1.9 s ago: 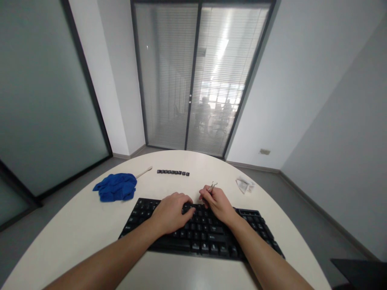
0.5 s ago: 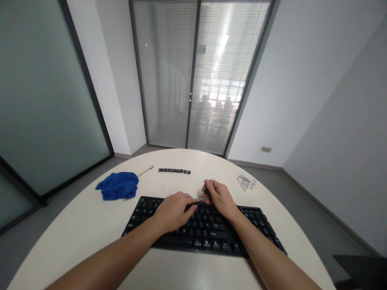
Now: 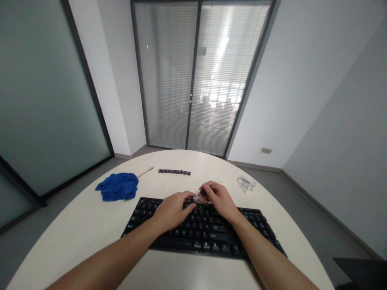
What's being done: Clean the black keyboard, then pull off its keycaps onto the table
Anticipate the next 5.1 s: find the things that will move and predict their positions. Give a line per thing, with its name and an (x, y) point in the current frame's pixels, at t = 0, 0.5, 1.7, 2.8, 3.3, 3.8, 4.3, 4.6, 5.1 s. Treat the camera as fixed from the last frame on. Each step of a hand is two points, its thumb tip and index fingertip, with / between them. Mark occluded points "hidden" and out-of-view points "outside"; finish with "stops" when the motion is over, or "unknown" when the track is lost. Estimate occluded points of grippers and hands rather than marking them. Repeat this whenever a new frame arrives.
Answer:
wire keycap puller: (209, 188) (209, 190) (209, 190) (205, 174) (197, 168) (196, 167) (222, 186) (218, 191) (213, 194)
black keycap: (195, 201) (193, 199) (190, 191) (199, 180) (192, 173) stops
left hand: (195, 205)/(196, 197) (194, 198)/(197, 198) (191, 191)/(191, 188) (192, 203)/(192, 205) (192, 203)/(192, 205) (194, 205)/(194, 203) (196, 208)/(197, 206) stops
right hand: (203, 185)/(201, 190) (200, 191)/(199, 194) (203, 188)/(196, 188) (202, 180)/(202, 178) (194, 175)/(195, 173) (194, 170)/(196, 171) (211, 180)/(212, 185) (207, 188)/(210, 195) (203, 194)/(207, 202)

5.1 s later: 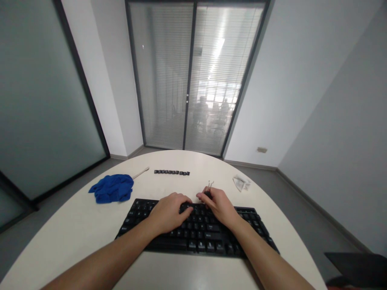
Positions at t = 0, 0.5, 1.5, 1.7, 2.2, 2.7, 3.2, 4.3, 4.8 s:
wire keycap puller: (208, 193) (210, 193) (213, 189) (210, 191) (207, 194) (207, 194) (210, 198) (203, 174) (195, 168)
black keycap: hidden hidden (200, 202) (195, 201) (191, 201) (190, 200) (191, 197) (199, 181) (192, 174)
left hand: (192, 208)/(192, 205) (191, 208)/(192, 205) (192, 207)/(192, 203) (194, 207)/(194, 200) (191, 202)/(192, 200) (190, 200)/(194, 199) (190, 196)/(192, 196) (191, 207)/(192, 206) (191, 207)/(192, 205)
right hand: (198, 193)/(202, 201) (201, 194)/(200, 199) (204, 189)/(204, 196) (201, 191)/(199, 196) (200, 193)/(198, 198) (200, 195)/(197, 201) (200, 196)/(197, 192) (202, 181)/(202, 179) (195, 175)/(195, 173)

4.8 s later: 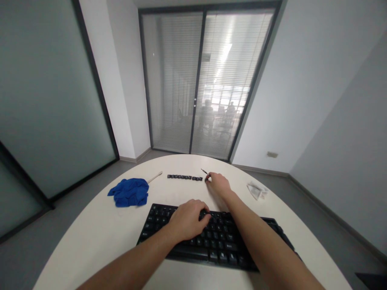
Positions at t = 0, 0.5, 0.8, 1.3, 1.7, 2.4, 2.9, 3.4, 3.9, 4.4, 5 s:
wire keycap puller: (208, 174) (210, 173) (231, 177) (238, 196) (233, 197) (234, 201) (233, 199) (231, 198) (230, 204) (231, 200) (230, 197)
left hand: (209, 215)/(209, 213) (210, 216)/(209, 213) (214, 222)/(214, 215) (214, 222)/(214, 215) (214, 221)/(214, 215) (214, 220)/(214, 214) (214, 221)/(214, 215) (212, 219)/(214, 216) (216, 219)/(213, 214) stops
right hand: (209, 181)/(208, 179) (207, 175)/(209, 176) (224, 173)/(222, 178) (225, 194)/(229, 202) (223, 196)/(227, 205) (223, 201)/(225, 207) (223, 200)/(225, 208) (223, 199)/(224, 207) (221, 205)/(223, 213) (222, 199)/(222, 209) (222, 197)/(222, 210)

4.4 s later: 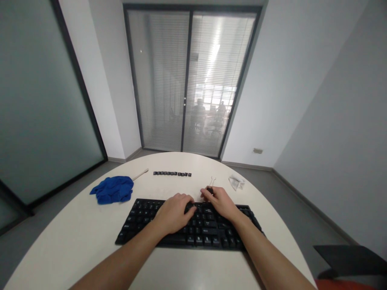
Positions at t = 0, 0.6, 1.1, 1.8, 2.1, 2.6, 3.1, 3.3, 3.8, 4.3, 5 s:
wire keycap puller: (210, 190) (209, 188) (211, 188) (207, 191) (209, 195) (207, 195) (207, 194) (207, 194) (206, 195) (208, 192) (206, 197)
black keycap: hidden hidden (204, 203) (194, 201) (192, 199) (190, 199) (190, 198) (189, 198) (188, 196) (187, 193) (192, 197)
left hand: (195, 207)/(193, 205) (195, 208)/(194, 205) (195, 208)/(194, 206) (196, 206)/(197, 199) (194, 201)/(196, 197) (193, 200)/(193, 198) (193, 200)/(194, 199) (192, 202)/(195, 198) (190, 200)/(194, 195) (188, 193)/(189, 190) (193, 196)/(191, 191)
right hand: (201, 190)/(202, 199) (202, 188)/(203, 200) (203, 186)/(203, 197) (197, 191)/(194, 197) (197, 193)/(197, 194) (196, 197)/(195, 196) (197, 197)/(195, 197) (197, 196)/(196, 196) (196, 196)/(195, 197) (200, 192)/(199, 195) (195, 198)/(192, 194)

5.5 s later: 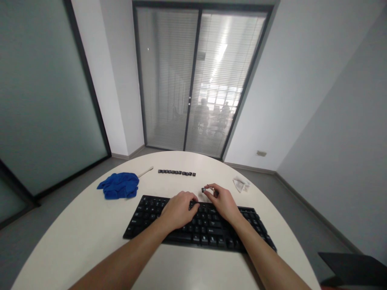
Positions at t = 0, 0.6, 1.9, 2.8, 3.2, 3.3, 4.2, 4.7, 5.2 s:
wire keycap puller: (215, 193) (210, 178) (226, 184) (225, 191) (221, 194) (222, 193) (221, 195) (224, 190) (224, 190)
black keycap: (203, 190) (204, 182) (199, 175) stops
left hand: (198, 205)/(198, 203) (197, 204)/(198, 204) (199, 204)/(197, 202) (198, 204)/(197, 201) (199, 205)/(198, 201) (199, 205)/(197, 201) (203, 210)/(206, 206) stops
right hand: (205, 191)/(205, 189) (207, 183)/(207, 181) (223, 178)/(217, 189) (215, 188)/(217, 199) (213, 193)/(217, 204) (213, 192)/(217, 202) (212, 193)/(212, 200) (217, 188)/(217, 196) (215, 189)/(217, 198)

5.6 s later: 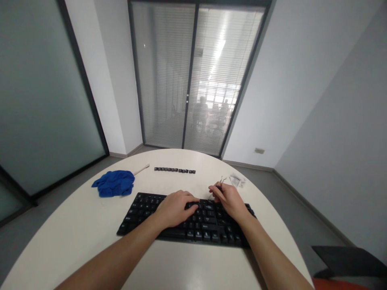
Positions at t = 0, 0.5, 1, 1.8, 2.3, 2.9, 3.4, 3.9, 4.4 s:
wire keycap puller: (218, 187) (219, 188) (219, 187) (217, 192) (218, 187) (215, 187) (213, 190) (210, 195) (210, 194)
black keycap: hidden hidden hidden hidden (208, 200) (201, 199) (197, 200) (193, 196) (191, 191)
left hand: (198, 207)/(201, 202) (197, 207)/(200, 202) (197, 207)/(200, 202) (198, 207)/(200, 203) (197, 207)/(200, 202) (198, 205)/(199, 194) (196, 206)/(200, 201) (196, 198)/(198, 198) (192, 192)/(196, 187)
right hand: (210, 186)/(212, 196) (211, 186)/(214, 195) (211, 186)/(212, 195) (209, 194)/(208, 198) (211, 187)/(211, 192) (206, 186)/(204, 190) (203, 187)/(201, 193) (200, 193)/(197, 196) (201, 192)/(196, 197)

